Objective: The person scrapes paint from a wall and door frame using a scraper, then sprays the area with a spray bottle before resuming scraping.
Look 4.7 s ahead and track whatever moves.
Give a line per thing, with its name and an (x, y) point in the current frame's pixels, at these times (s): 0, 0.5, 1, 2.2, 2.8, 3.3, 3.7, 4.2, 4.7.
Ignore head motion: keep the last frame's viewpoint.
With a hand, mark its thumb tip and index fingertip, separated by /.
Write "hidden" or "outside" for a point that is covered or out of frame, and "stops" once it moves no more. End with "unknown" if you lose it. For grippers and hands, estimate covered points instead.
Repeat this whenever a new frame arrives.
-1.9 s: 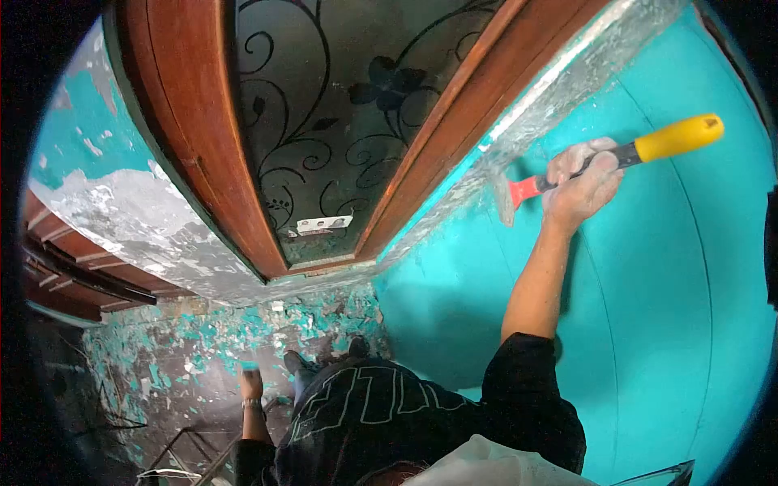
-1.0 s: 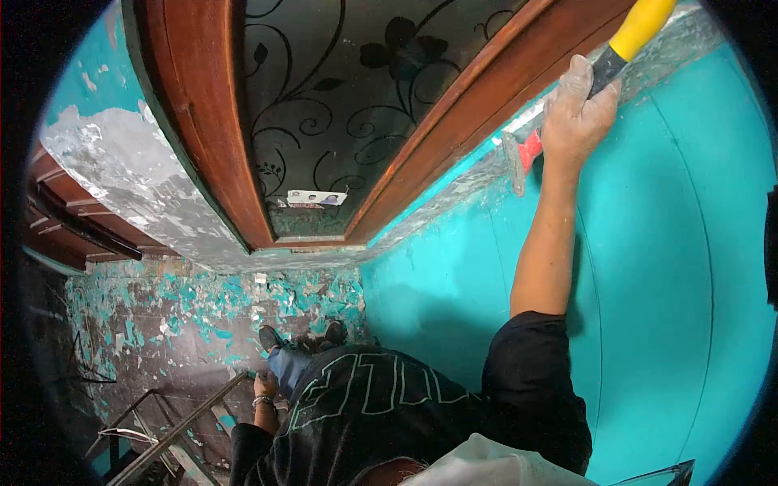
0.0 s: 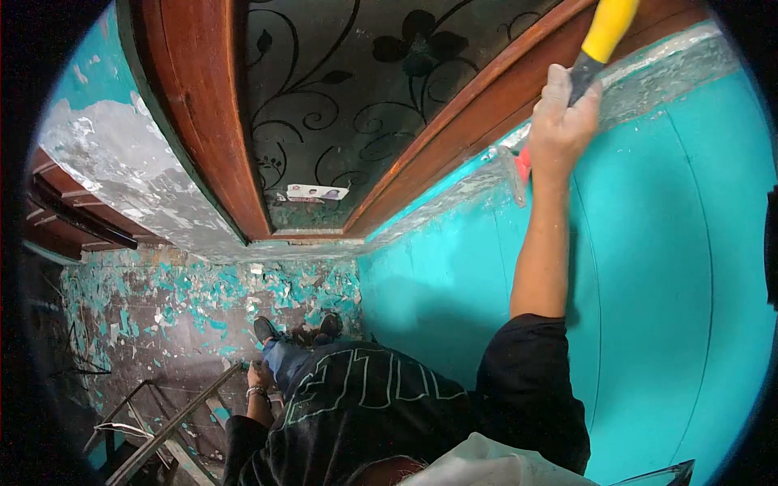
long scraper with yellow handle: (571, 91) (571, 99) (560, 105) (577, 135) (544, 124) (546, 122) (542, 118) (538, 117) (415, 197)
left hand: (268, 365)/(259, 362) (264, 363)/(259, 364) (265, 362)/(259, 362) (265, 355)/(261, 357) (267, 340)/(263, 343) (279, 349)/(272, 347) (278, 361)/(269, 359) (274, 362)/(264, 362) (261, 373)/(254, 378)
right hand: (561, 68)/(569, 80) (557, 75)/(561, 86) (541, 83)/(551, 93) (554, 116)/(559, 114) (518, 117)/(528, 118) (535, 101)/(534, 115) (523, 94)/(524, 107) (512, 102)/(516, 109) (397, 192)/(399, 197)

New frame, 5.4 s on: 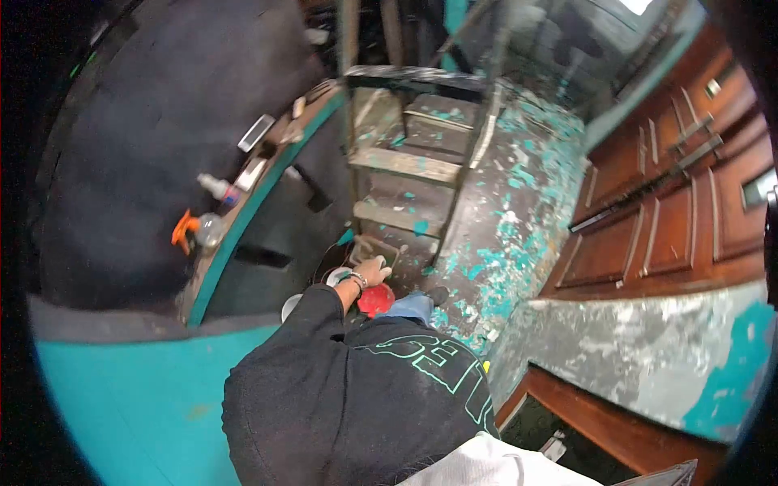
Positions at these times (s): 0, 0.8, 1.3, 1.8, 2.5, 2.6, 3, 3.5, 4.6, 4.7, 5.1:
long scraper with yellow handle: (487, 368) (510, 364) (468, 395) (382, 402) (354, 356) (356, 365) (351, 352) (335, 355) outside outside outside
clear spray bottle with orange nozzle: (202, 230) (200, 228) (368, 263) outside outside outside (489, 478) (477, 452) (479, 442) outside hidden
left hand: (389, 269)/(381, 264) (199, 211)/(175, 235) (371, 251)/(376, 225) outside outside outside outside (470, 458)/(484, 456) (475, 456)/(490, 455) outside unknown
right hand: (477, 372)/(482, 374) (498, 366)/(504, 367) (458, 396)/(463, 398) (385, 394)/(380, 393) (362, 347)/(357, 347) (366, 356)/(359, 351) (365, 368)/(363, 364) (355, 359)/(346, 353) outside outside outside

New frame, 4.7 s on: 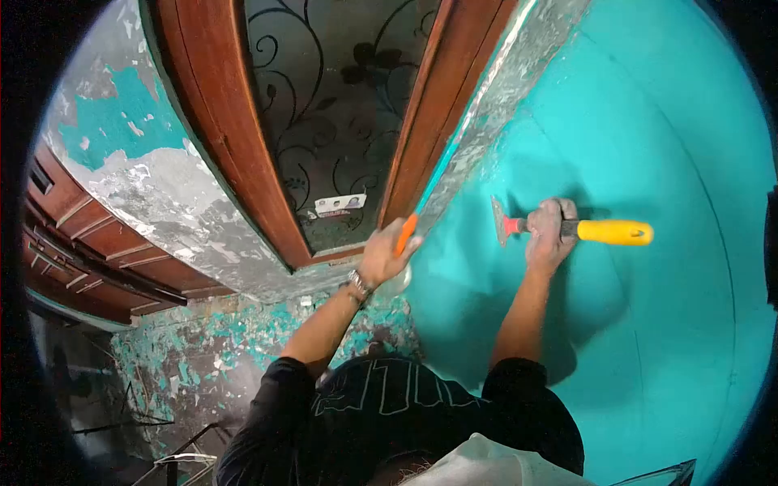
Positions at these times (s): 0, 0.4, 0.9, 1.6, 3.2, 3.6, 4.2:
long scraper with yellow handle: (569, 228) (577, 279) (597, 272) hidden hidden hidden hidden
clear spray bottle with orange nozzle: (399, 258) (490, 60) (413, 190) (273, 355) hidden hidden hidden
left hand: (421, 240)/(406, 227) (540, 27)/(501, 20) (455, 162)/(432, 132) (295, 338)/(285, 330) unknown
right hand: (554, 201)/(547, 205) (563, 254)/(565, 266) (588, 241)/(588, 256) unknown

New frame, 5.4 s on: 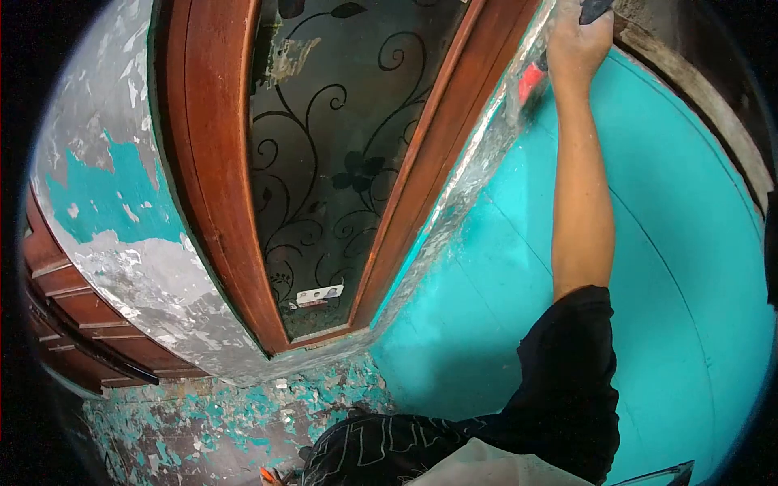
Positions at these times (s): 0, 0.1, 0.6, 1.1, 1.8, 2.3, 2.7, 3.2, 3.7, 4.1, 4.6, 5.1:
long scraper with yellow handle: (576, 27) (577, 29) (543, 29) (536, 28) (534, 31) (575, 154) (439, 81) (449, 163) (606, 131) (583, 117) (605, 147) (461, 201)
clear spray bottle with orange nozzle: (272, 477) (272, 476) (266, 476) (273, 478) (274, 481) (276, 478) (263, 475) (246, 471) (261, 482) (265, 481) (266, 483) (261, 473)
left hand: (275, 467)/(261, 463) (275, 466)/(261, 464) (270, 469)/(259, 468) (277, 467)/(262, 464) (278, 473)/(266, 468) (282, 468)/(263, 465) (229, 445)/(215, 440) (230, 453)/(215, 446) (260, 468)/(249, 462) (266, 473)/(259, 467) (265, 472)/(259, 468) (262, 460)/(248, 454)
right hand: outside outside outside outside outside (551, 110)/(536, 118) (441, 53)/(452, 80) (442, 141)/(449, 149) (580, 96)/(567, 112) (553, 85)/(547, 105) (572, 115)/(564, 132) (449, 183)/(467, 185)

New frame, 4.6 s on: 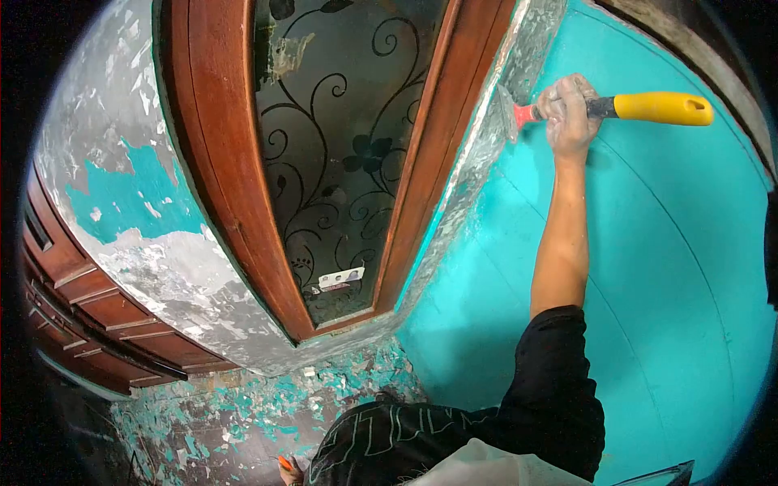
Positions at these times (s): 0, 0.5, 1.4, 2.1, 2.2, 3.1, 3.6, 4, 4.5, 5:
long scraper with yellow handle: (601, 108) (464, 172) (451, 210) (537, 180) (523, 184) (450, 246) (466, 263) (464, 266) (440, 287) (437, 314)
clear spray bottle with orange nozzle: (292, 469) (287, 460) (291, 459) (298, 469) (300, 471) (292, 471) (305, 479) (300, 471) (299, 464) (301, 449)
left hand: (292, 458)/(286, 455) (288, 446)/(275, 441) (289, 442)/(283, 443) (296, 454)/(284, 454) (300, 456)/(287, 457) (292, 456)/(281, 457) (301, 463)/(291, 467) (294, 453)/(286, 456) (298, 448)/(285, 448) (302, 434)/(296, 438)
right hand: (564, 79)/(558, 97) (451, 156)/(468, 156) (455, 212)/(448, 201) (509, 165)/(512, 179) (495, 169)/(498, 183) (429, 232)/(431, 242) (446, 237)/(448, 236) (439, 244)/(444, 243) (429, 267)/(438, 250) (433, 301)/(433, 281)

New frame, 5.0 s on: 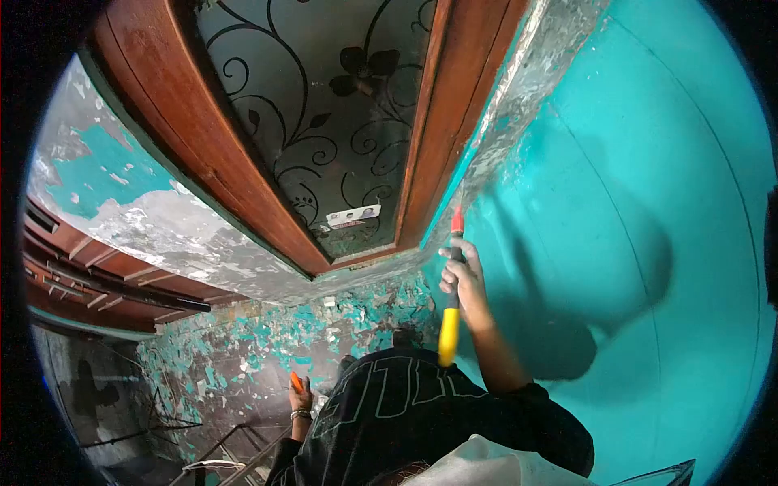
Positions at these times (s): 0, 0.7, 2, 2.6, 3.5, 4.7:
long scraper with yellow handle: (453, 277) (444, 286) (488, 249) (494, 221) (492, 249) (491, 231)
clear spray bottle with orange nozzle: (303, 391) (269, 398) (281, 379) (276, 393) stops
left hand: (305, 377)/(300, 379) (274, 386)/(268, 386) (286, 369)/(282, 368) (284, 385)/(275, 380) stops
right hand: (451, 260)/(455, 235) (429, 317)/(437, 298) (464, 303)/(469, 281) (481, 271)/(503, 244) (470, 300)/(467, 283) (492, 266)/(505, 235)

